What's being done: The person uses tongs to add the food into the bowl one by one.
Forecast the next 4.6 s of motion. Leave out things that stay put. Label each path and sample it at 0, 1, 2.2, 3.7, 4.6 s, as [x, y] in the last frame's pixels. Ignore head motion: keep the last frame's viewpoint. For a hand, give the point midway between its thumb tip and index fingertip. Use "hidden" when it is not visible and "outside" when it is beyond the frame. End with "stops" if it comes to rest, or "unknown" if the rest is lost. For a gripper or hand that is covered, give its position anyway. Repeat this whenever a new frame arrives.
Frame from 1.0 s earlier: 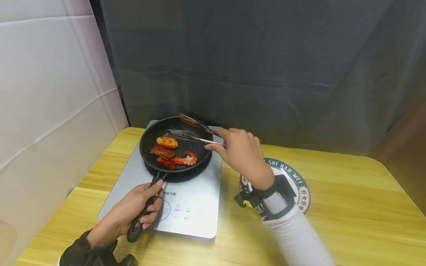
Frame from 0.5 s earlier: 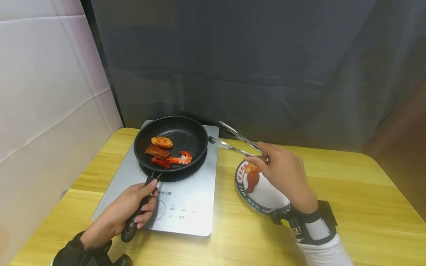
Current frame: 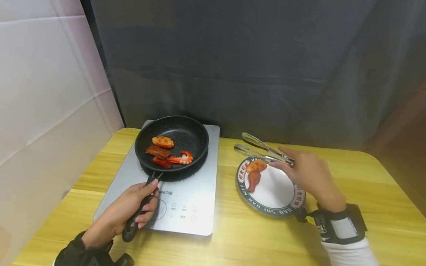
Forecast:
metal tongs: [265, 151] [280, 169] [282, 172] [223, 140] [202, 141]
golden chicken wing: [256, 166] [256, 166] [258, 167] [196, 138] [182, 145]
right hand: [279, 157] [297, 174] [298, 177] [240, 146] [216, 145]

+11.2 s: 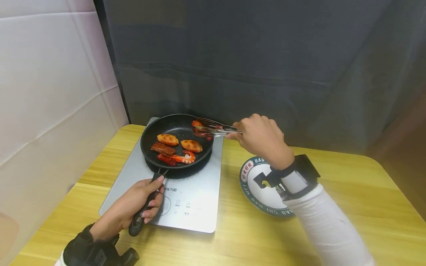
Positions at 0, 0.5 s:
metal tongs: [220, 129] [208, 126]
red-brown chicken drumstick: [201, 129] [192, 127]
right hand: [234, 132] [221, 128]

